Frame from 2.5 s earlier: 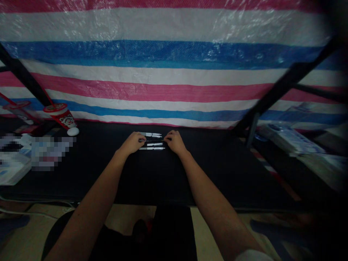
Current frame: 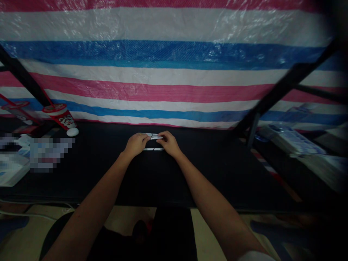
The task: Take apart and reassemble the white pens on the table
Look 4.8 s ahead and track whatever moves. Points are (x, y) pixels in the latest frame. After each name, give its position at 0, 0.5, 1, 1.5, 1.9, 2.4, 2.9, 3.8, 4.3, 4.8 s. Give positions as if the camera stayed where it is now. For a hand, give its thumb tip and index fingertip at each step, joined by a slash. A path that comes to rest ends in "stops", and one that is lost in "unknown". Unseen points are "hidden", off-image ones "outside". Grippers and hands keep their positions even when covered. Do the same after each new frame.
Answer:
left hand: (150, 138)/(150, 140) (150, 138)/(150, 139) (151, 138)/(149, 139) (147, 136)/(148, 137) (146, 136)/(148, 136) (147, 136)/(148, 136) (147, 136)/(149, 136) (146, 134)/(146, 133) (145, 135)/(146, 134) (140, 131)/(145, 134)
right hand: (158, 139)/(158, 137) (159, 138)/(158, 136) (159, 138)/(158, 139) (164, 134)/(163, 140) (163, 134)/(162, 138) (161, 134)/(161, 135) (160, 135)/(161, 136) (170, 127)/(162, 128) (166, 132)/(163, 131) (166, 133)/(163, 131)

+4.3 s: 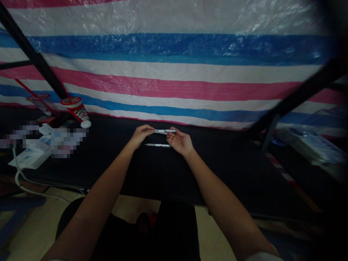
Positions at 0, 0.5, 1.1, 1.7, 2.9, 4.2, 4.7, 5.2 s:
white pen: (159, 145) (159, 145) (159, 145) (159, 145) (159, 145) (164, 146) (162, 139) (162, 137)
left hand: (154, 131)/(154, 130) (150, 127)/(154, 130) (149, 126)/(154, 129) (147, 123)/(154, 129) (150, 134)/(151, 133) (160, 147)/(158, 145) (158, 140)/(158, 140) (157, 137)/(156, 139)
right hand: (175, 129)/(172, 128) (175, 130)/(172, 128) (175, 130)/(173, 128) (175, 130)/(172, 128) (170, 137)/(169, 137) (172, 137)/(168, 134) (164, 140)/(163, 138) (166, 138)/(164, 139)

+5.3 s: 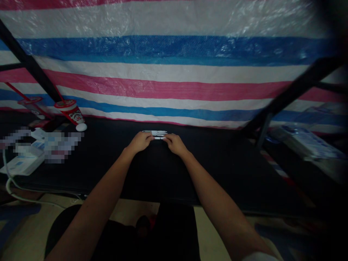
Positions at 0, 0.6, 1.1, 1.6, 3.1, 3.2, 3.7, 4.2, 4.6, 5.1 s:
right hand: (164, 139)/(161, 139) (165, 134)/(166, 132) (167, 132)/(168, 130) (167, 132)/(168, 130) (171, 131)/(172, 129) (172, 130)/(173, 129) (166, 133)/(168, 132) stops

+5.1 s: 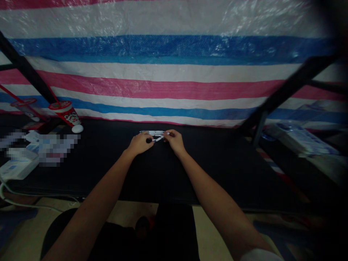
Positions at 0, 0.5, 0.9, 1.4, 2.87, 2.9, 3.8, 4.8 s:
white pen: (160, 138) (162, 139) (155, 145) (156, 148) stops
translucent pen grip section: (152, 141) (152, 140) hidden hidden hidden hidden (144, 142) hidden
left hand: (153, 142)/(154, 140) (154, 141)/(154, 140) (149, 137)/(154, 137) (154, 139)/(157, 137) (146, 138)/(151, 135) (146, 138)/(151, 135) (144, 132)/(146, 134) (152, 138)/(153, 138)
right hand: (162, 133)/(165, 133) (164, 134)/(165, 134) (160, 145)/(159, 144) (161, 138)/(160, 138) (167, 135)/(166, 136) (168, 134)/(167, 136) (170, 133)/(168, 135) (158, 140)/(156, 140)

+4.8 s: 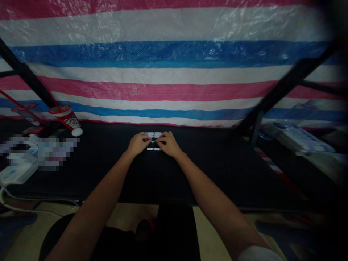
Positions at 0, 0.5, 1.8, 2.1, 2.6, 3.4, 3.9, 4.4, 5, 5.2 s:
white pen: (154, 149) (154, 149) (154, 149) (155, 147) (161, 138) (157, 141) stops
right hand: (157, 141)/(155, 142) (158, 142)/(156, 142) (157, 143)/(156, 144) (155, 150)/(154, 148) (165, 139)/(163, 139) (160, 142)/(159, 142) (160, 143)/(158, 144) (163, 141)/(162, 142) (158, 146)/(156, 145) (158, 145)/(158, 146)

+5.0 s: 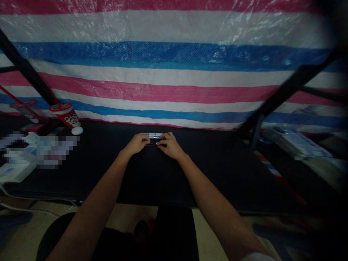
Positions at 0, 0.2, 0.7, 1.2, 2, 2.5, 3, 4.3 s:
left hand: (149, 141)/(150, 143) (148, 142)/(149, 143) (147, 142)/(149, 144) (147, 145)/(146, 139) (150, 145)/(154, 144) (142, 141)/(142, 142) (148, 143)/(149, 144) (157, 142)/(155, 140)
right hand: (159, 146)/(157, 146) (159, 146)/(159, 147) (165, 146)/(165, 149) (162, 146)/(162, 148) (159, 144)/(159, 146) (163, 144)/(162, 143) (161, 144)/(160, 144) (163, 139)/(163, 142)

